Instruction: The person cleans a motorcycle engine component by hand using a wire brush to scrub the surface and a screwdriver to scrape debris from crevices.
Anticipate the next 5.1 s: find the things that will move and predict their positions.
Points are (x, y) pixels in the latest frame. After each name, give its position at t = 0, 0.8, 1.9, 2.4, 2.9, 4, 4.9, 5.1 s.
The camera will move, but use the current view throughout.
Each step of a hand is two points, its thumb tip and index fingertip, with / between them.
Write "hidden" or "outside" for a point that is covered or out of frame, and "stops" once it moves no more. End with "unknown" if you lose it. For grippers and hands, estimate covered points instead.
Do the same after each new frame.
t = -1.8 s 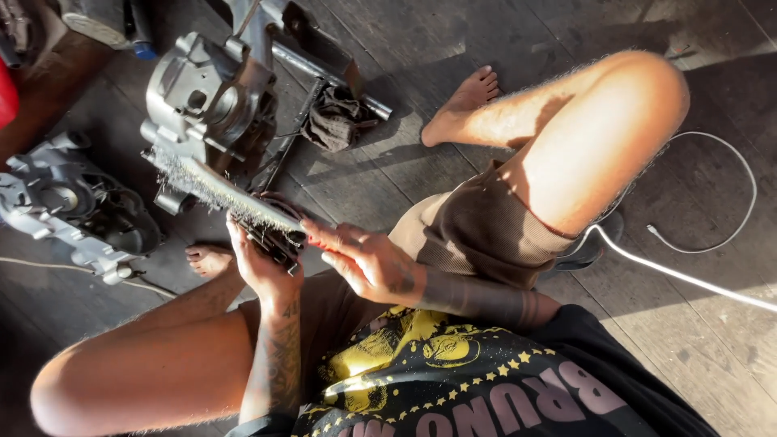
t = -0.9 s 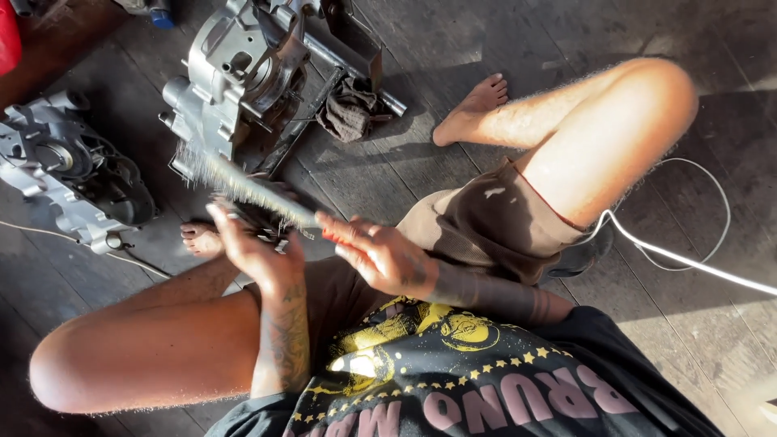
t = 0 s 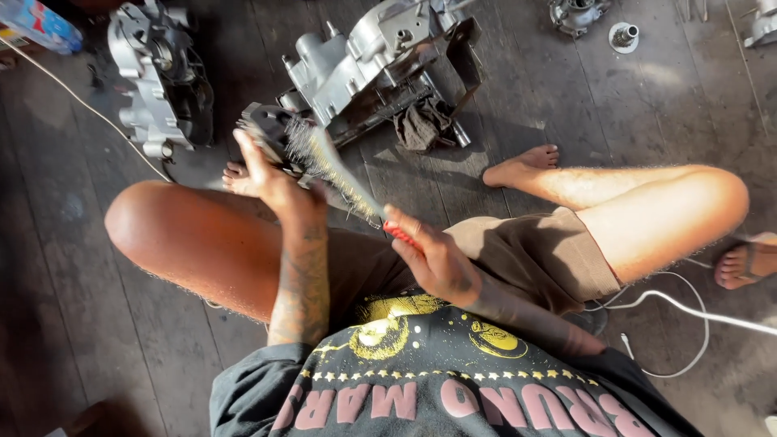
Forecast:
red-handled wire brush: (353, 188) (352, 186) (382, 159) (393, 179) (380, 200) (414, 187) (423, 173) (420, 163)
small metal engine component: (274, 140) (295, 148) (351, 162) (340, 151) (319, 149) (361, 157) (367, 155) (369, 158)
left hand: (280, 122)/(283, 110) (253, 158)/(263, 137) (321, 117)/(334, 116) (338, 149)/(344, 124) (298, 172)/(290, 148) (331, 141)/(349, 124) (342, 139)/(357, 120) (345, 139)/(362, 123)
right hand: (393, 242)/(383, 208) (390, 238)/(384, 206) (410, 216)/(406, 179) (425, 230)/(424, 192) (417, 255)/(417, 222) (428, 246)/(432, 207) (426, 230)/(433, 189) (423, 221)/(432, 181)

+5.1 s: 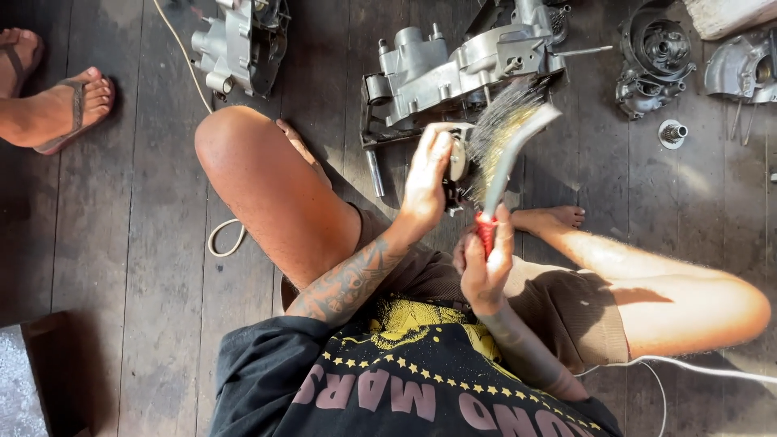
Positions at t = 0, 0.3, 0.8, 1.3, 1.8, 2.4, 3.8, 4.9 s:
red-handled wire brush: (494, 185) (541, 155) (497, 191) (452, 206) (494, 166) (476, 204) (533, 168) (516, 172)
small metal engine component: (459, 165) (483, 181) (461, 161) (412, 144) (459, 180) (431, 149) (492, 189) (478, 175)
left hand: (446, 141)/(462, 131) (476, 155)/(492, 147) (447, 135)/(467, 122) (387, 131)/(386, 109) (457, 144)/(466, 137) (414, 139)/(414, 120) (489, 172)/(494, 158) (471, 154)/(478, 147)
right hand: (477, 240)/(500, 205) (511, 216)/(544, 184) (483, 244)/(501, 211) (459, 262)/(469, 229) (486, 227)/(503, 194) (475, 257)/(489, 223) (508, 223)/(537, 194) (501, 228)/(521, 199)

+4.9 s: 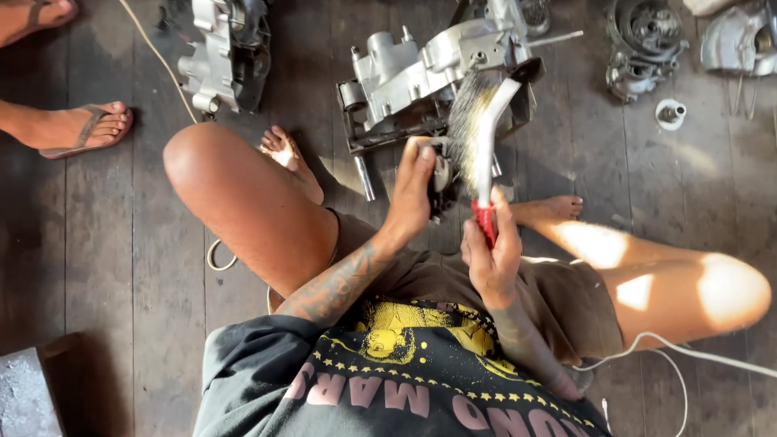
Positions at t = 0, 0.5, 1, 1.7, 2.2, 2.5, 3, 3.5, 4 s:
red-handled wire brush: (482, 168) (473, 170) (447, 194) (464, 192) (449, 195) (470, 174) (450, 185) (441, 199) (446, 183)
small metal engine component: (442, 174) (429, 171) (400, 160) (431, 181) (416, 180) (435, 192) (416, 174) (408, 160) (414, 170)
left hand: (431, 153)/(441, 146) (419, 150)/(427, 143) (378, 143)/(392, 133) (417, 156)/(436, 146) (403, 155)/(416, 147) (425, 160)/(438, 161) (403, 144)/(421, 149) (388, 131)/(409, 130) (398, 140)/(412, 148)
right hand: (472, 225)/(490, 193) (461, 225)/(479, 191) (449, 248)/(465, 211) (461, 247)/(472, 214) (446, 252)/(466, 216) (457, 233)/(482, 195) (445, 238)/(455, 203) (438, 255)/(450, 221) (441, 241)/(442, 214)

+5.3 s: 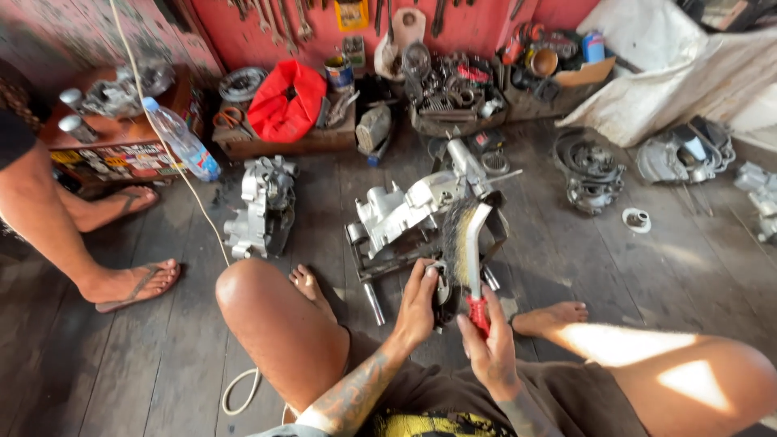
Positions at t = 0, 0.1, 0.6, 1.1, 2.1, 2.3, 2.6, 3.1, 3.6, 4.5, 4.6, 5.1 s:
red-handled wire brush: (471, 269) (451, 298) (452, 305) (456, 298) (460, 287) (435, 307) (536, 174) (739, 151) (699, 152) (566, 166) (512, 184) (469, 200)
small metal engine component: (442, 289) (422, 282) (418, 279) (425, 284) (428, 285) (400, 282) (422, 267) (452, 256) (453, 205) (384, 202) (383, 200) (369, 199)
left hand: (433, 269)/(444, 273) (402, 261)/(419, 262) (398, 259)/(391, 252) (407, 263)/(420, 276) (412, 263)/(424, 276) (386, 275)/(385, 256) (398, 239)/(430, 250) (428, 235)/(478, 206) (448, 202)/(450, 182) (361, 190)/(368, 189) (362, 193)/(371, 193) (349, 191)/(366, 181)
right hand: (462, 319)/(476, 287) (452, 348)/(465, 310) (454, 355)/(461, 322) (456, 343)/(464, 315) (458, 332)/(458, 320) (444, 353)/(455, 321) (539, 207)/(544, 177) (776, 125)/(724, 142) (722, 139)/(697, 143) (569, 189)/(564, 186) (540, 211)/(530, 211) (482, 222)/(486, 209)

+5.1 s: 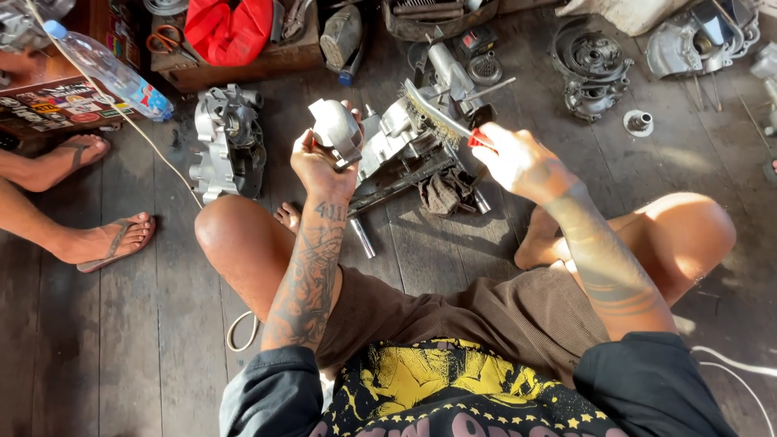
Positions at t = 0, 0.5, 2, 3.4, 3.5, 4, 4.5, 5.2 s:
red-handled wire brush: (452, 126) (446, 122) (456, 103) (499, 103) (513, 100) (472, 94) (465, 109) (457, 131)
small metal engine component: (336, 132) (342, 135) (339, 138) (347, 138) (344, 137) (354, 141) (352, 141) (358, 144)
left hand: (312, 126)/(330, 110) (313, 111)/(344, 110) (316, 115)/(340, 118) (322, 114)/(350, 119) (320, 113)/(347, 117) (330, 115)/(357, 120) (328, 117)/(355, 122) (337, 118)/(363, 126)
right hand: (468, 152)/(472, 136) (469, 156)/(473, 136) (466, 144)/(474, 133) (514, 137)/(524, 135) (518, 139)/(525, 136) (479, 134)/(482, 122) (468, 151)/(471, 122) (450, 183)/(449, 147)

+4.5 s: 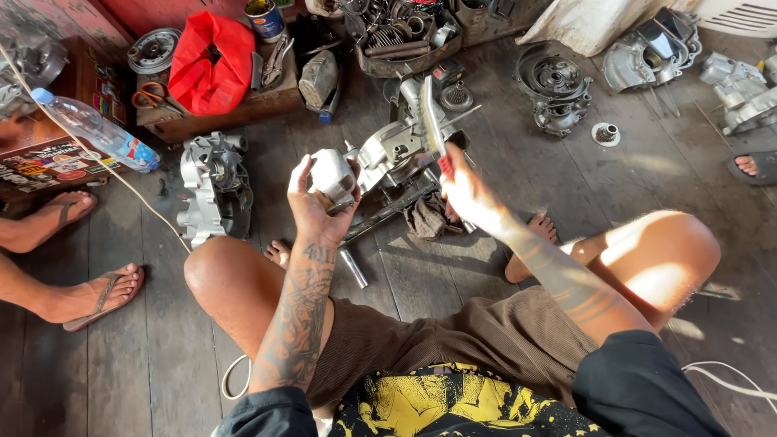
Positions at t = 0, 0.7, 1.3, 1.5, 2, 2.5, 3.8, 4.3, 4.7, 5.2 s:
red-handled wire brush: (437, 140) (432, 161) (440, 139) (435, 124) (435, 137) (436, 144) (427, 140) (427, 119) (424, 119) (436, 143)
small metal engine component: (333, 180) (339, 181) (338, 181) (344, 182) (349, 181) (340, 180) (357, 177) (357, 178) (355, 179) (348, 179)
left hand: (307, 160)/(334, 162) (316, 160)/(342, 165) (317, 159)/(343, 163) (323, 159)/(347, 163) (331, 160)/(356, 164) (319, 162)/(344, 165) (337, 159)/(362, 163) (336, 160)/(360, 163) (335, 161)/(362, 162) (327, 163)/(354, 163)
right hand: (445, 178)/(445, 151) (430, 210)/(426, 176) (442, 175)/(442, 132) (430, 155)/(441, 116) (431, 172)/(436, 134) (429, 182)/(440, 137) (426, 169)/(428, 125) (418, 153)/(434, 105) (424, 160)/(429, 114) (441, 179)/(437, 141)

